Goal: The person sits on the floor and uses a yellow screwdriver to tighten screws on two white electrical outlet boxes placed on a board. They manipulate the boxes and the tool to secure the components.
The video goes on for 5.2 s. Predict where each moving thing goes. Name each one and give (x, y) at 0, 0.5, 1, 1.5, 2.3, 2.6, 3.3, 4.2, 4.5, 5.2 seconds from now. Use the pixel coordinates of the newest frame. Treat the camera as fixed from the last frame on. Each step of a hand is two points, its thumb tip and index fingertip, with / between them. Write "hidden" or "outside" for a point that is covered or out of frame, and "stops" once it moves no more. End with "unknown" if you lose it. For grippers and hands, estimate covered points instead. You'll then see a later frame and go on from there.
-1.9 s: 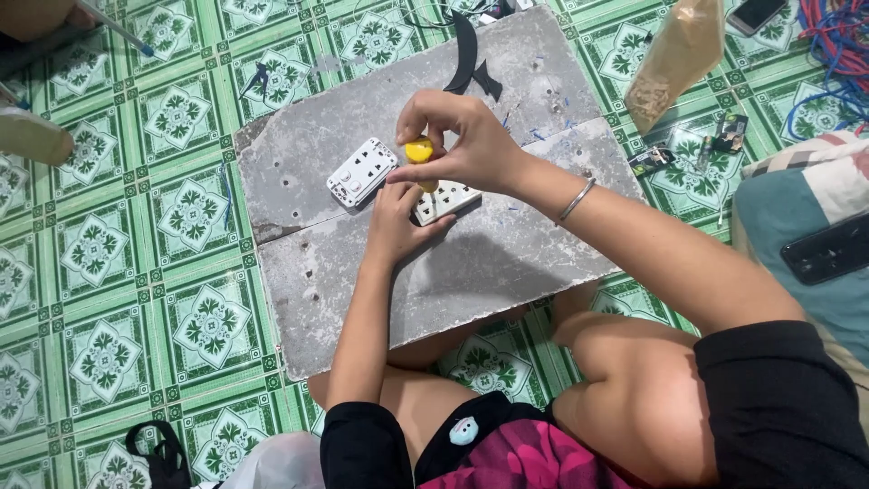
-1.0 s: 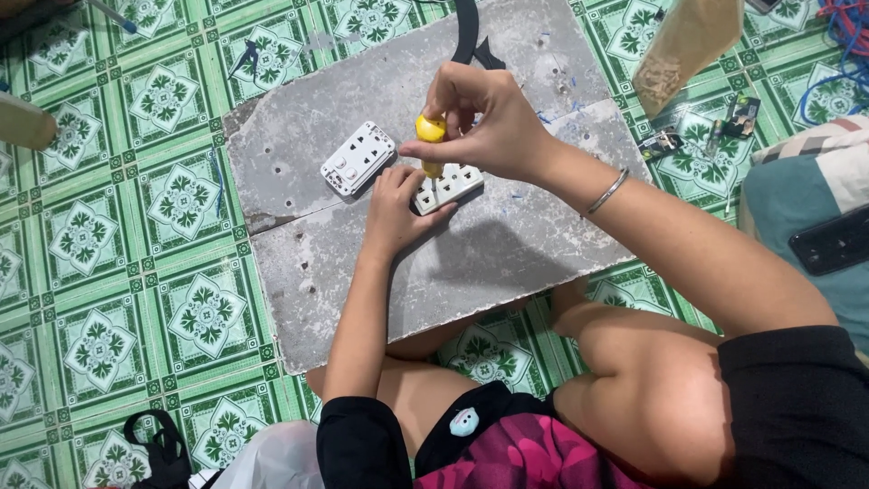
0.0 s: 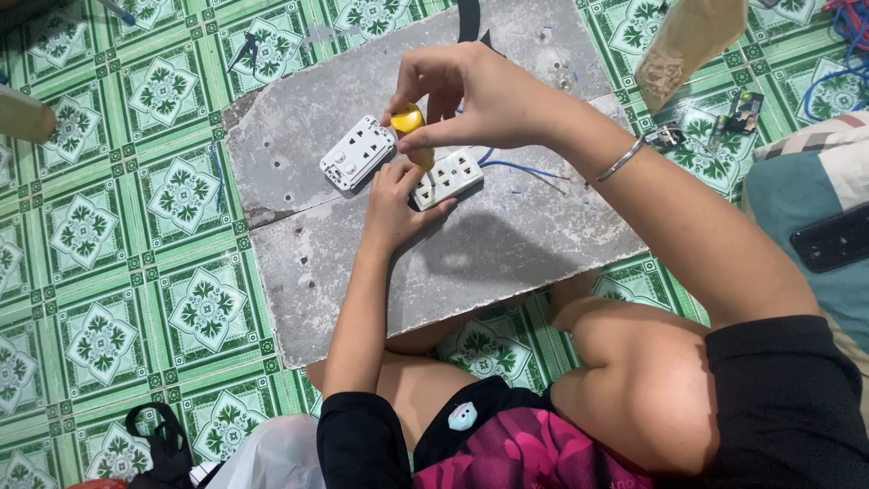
yellow screwdriver: (415, 141) (405, 144) (407, 159) (431, 135) (429, 144) (434, 145) (411, 132) (421, 144) (403, 140) (406, 140)
left hand: (452, 202)/(429, 172) (452, 198)/(431, 162) (452, 203)/(427, 178) (454, 202)/(431, 167) (454, 207)/(428, 174) (456, 207)/(427, 181) (439, 185)/(437, 175) (433, 184)/(429, 182) (443, 185)/(435, 179) (433, 187)/(432, 182)
right hand: (402, 152)/(414, 116) (397, 159)/(384, 135) (394, 171)/(386, 142) (418, 133)/(420, 98) (431, 141)/(403, 133) (412, 166)/(406, 152) (404, 152)/(387, 150) (389, 160)/(421, 113) (388, 154)/(375, 112) (394, 146)/(370, 111)

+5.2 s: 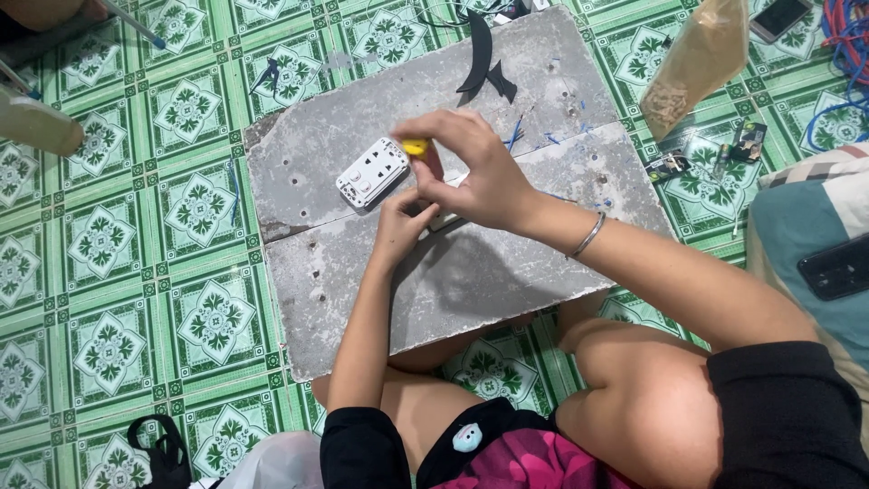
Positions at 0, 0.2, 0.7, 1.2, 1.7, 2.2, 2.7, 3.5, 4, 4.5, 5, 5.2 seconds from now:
yellow screwdriver: (422, 158) (424, 161) (421, 162) (423, 160) (423, 166) (421, 156) (418, 157) (451, 140) (462, 144) (461, 147) (458, 156) (455, 159)
left hand: (442, 205)/(442, 200) (443, 206)/(441, 204) (445, 204)/(443, 200) (445, 206)/(432, 216) (445, 206)/(442, 199) (451, 209)/(446, 200) (459, 216)/(446, 191) (458, 222)/(445, 180) stops
right hand: (410, 163)/(390, 131) (408, 169)/(401, 137) (410, 174)/(394, 135) (418, 171)/(395, 136) (408, 176)/(393, 145) (413, 167)/(391, 132) (404, 176)/(402, 116) (448, 147)/(434, 104) (458, 151)/(444, 109) (458, 154)/(443, 113) (446, 162)/(445, 127) (441, 160)/(443, 135)

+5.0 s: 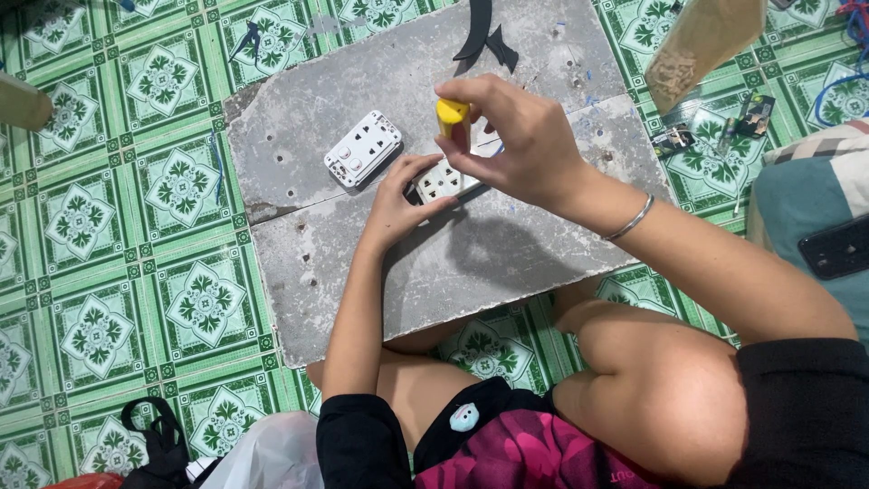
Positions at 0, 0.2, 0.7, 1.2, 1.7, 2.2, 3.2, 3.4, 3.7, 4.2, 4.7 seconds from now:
right hand: (442, 134)/(441, 94) (436, 132)/(438, 104) (421, 133)/(451, 115) (416, 142)/(441, 120) (425, 139)/(428, 115) (449, 120)/(433, 100) (479, 97)/(464, 78) (476, 96)/(449, 73) (520, 93)/(456, 68) (436, 132)/(438, 121) (459, 108)/(437, 71)

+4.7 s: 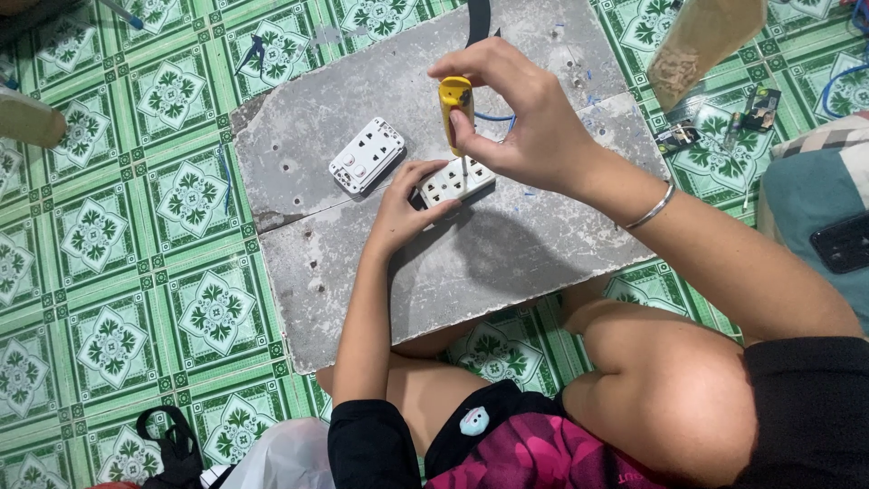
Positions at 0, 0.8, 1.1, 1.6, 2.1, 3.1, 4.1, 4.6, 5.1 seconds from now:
yellow screwdriver: (458, 118) (455, 130) (454, 133) (445, 133) (459, 126) (457, 125) (463, 123) (464, 125) (458, 133)
left hand: (455, 202)/(448, 165) (456, 201)/(447, 163) (455, 201)/(448, 163) (453, 201)/(446, 164) (457, 201)/(448, 163) (456, 202)/(447, 165) (458, 202)/(445, 190) (451, 198)/(429, 163) outside
right hand: (457, 111)/(433, 77) (453, 128)/(426, 103) (427, 137)/(427, 105) (445, 138)/(420, 113) (461, 113)/(433, 95) (444, 126)/(435, 80) (454, 125)/(444, 88) (430, 137)/(429, 94) (425, 151)/(436, 88)

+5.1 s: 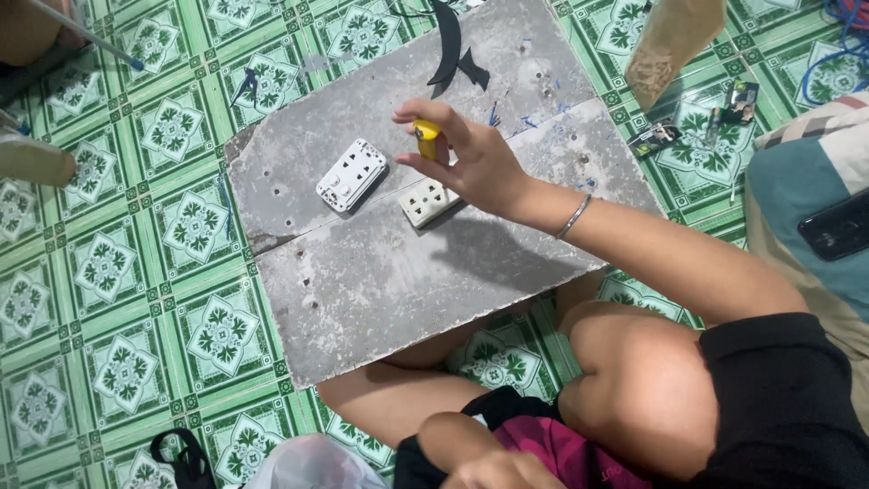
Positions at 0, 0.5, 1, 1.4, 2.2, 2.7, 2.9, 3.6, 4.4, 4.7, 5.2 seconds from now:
yellow screwdriver: (432, 145) (434, 128) (437, 126) (445, 90) (447, 68) (400, 109) (408, 133) (421, 148) (422, 137) (407, 154) (411, 154)
cream three-socket outlet box: (432, 200) (432, 200) (432, 200) (432, 200) (432, 200) (394, 149) (394, 156) (395, 167) stops
left hand: outside outside (517, 415)/(510, 374) (455, 370)/(448, 346) (451, 355)/(450, 344) (440, 177)/(408, 137) (434, 191)/(411, 158) (433, 194)/(411, 153) (436, 186)/(412, 146) stops
right hand: (403, 164)/(407, 104) (423, 109)/(400, 66) (432, 121)/(421, 73) (441, 73)/(439, 32) (434, 54)/(460, 29) (395, 121)/(386, 81) (403, 142)/(395, 107) (415, 160)/(413, 126) (408, 142)/(416, 110) (398, 156)/(387, 113) (412, 162)/(390, 120)

